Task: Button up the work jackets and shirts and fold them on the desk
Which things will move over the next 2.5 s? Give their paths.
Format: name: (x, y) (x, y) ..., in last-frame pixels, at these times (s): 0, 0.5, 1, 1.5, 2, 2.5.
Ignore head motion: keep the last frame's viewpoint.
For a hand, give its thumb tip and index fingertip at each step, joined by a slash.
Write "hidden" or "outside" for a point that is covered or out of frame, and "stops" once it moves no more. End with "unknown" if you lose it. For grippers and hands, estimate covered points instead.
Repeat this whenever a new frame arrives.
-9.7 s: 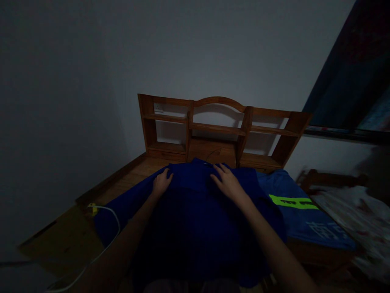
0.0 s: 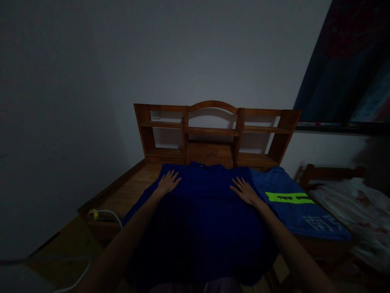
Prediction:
left hand: (181, 179)/(179, 174) (168, 179)/(167, 172) (176, 182)/(175, 173) (191, 182)/(189, 174) (167, 182)/(161, 177) (164, 195)/(164, 188)
right hand: (232, 188)/(233, 179) (241, 188)/(245, 181) (237, 185)/(238, 173) (218, 188)/(219, 179) (228, 185)/(232, 177) (231, 186)/(237, 178)

